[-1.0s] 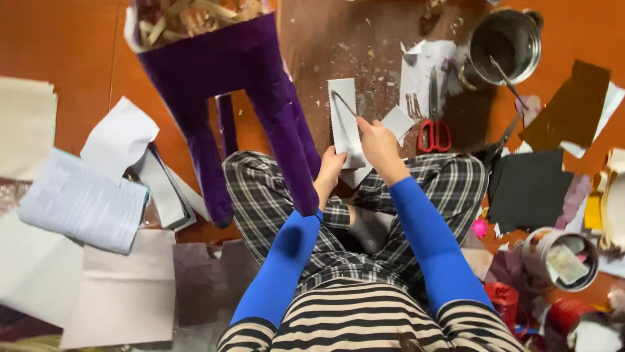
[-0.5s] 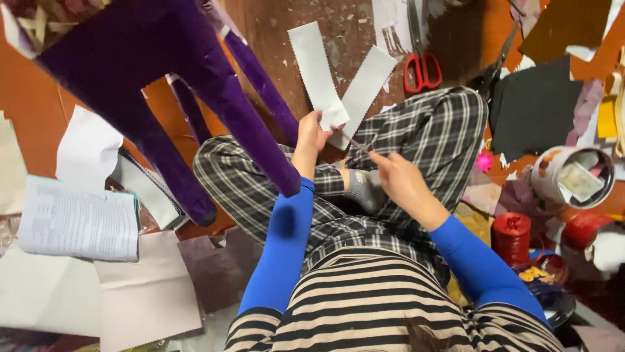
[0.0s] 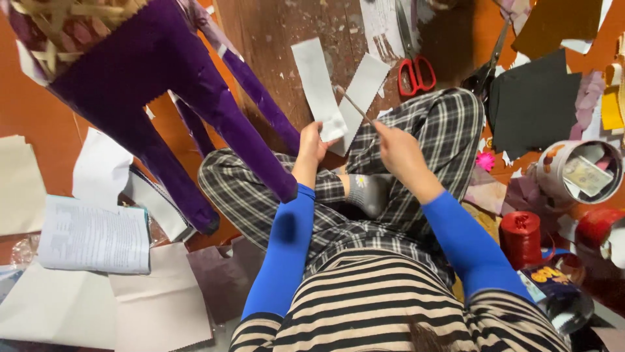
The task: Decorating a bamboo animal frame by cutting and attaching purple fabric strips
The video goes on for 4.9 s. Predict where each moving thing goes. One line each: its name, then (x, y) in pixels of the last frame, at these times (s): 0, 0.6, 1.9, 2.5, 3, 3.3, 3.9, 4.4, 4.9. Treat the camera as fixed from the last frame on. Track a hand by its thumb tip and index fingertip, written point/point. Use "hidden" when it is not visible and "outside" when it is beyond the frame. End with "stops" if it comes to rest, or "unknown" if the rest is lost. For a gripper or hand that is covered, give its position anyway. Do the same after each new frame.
purple strip with white backing: (318, 88) (316, 93) (318, 150) (47, 33) (93, 24) (103, 24) (117, 21) (94, 36) (97, 37)
thin glue stick: (356, 107) (330, 65) outside stops
purple-covered bamboo animal frame: (132, 59) (132, 59) (132, 59) (132, 59) (112, 46) (123, 48) (137, 43) (117, 56) (118, 55)
left hand: (323, 120)/(323, 120) (320, 132)/(314, 121) (302, 182)/(297, 181) outside (23, 88)/outside (34, 83)/(15, 45) (77, 81)/(88, 59) (81, 87)/(89, 62) (48, 94)/(43, 66)
right hand: (383, 142)/(372, 124) (348, 97)/(337, 79) (326, 128)/(322, 116) outside outside outside outside (139, 13)/outside (173, 30)/outside

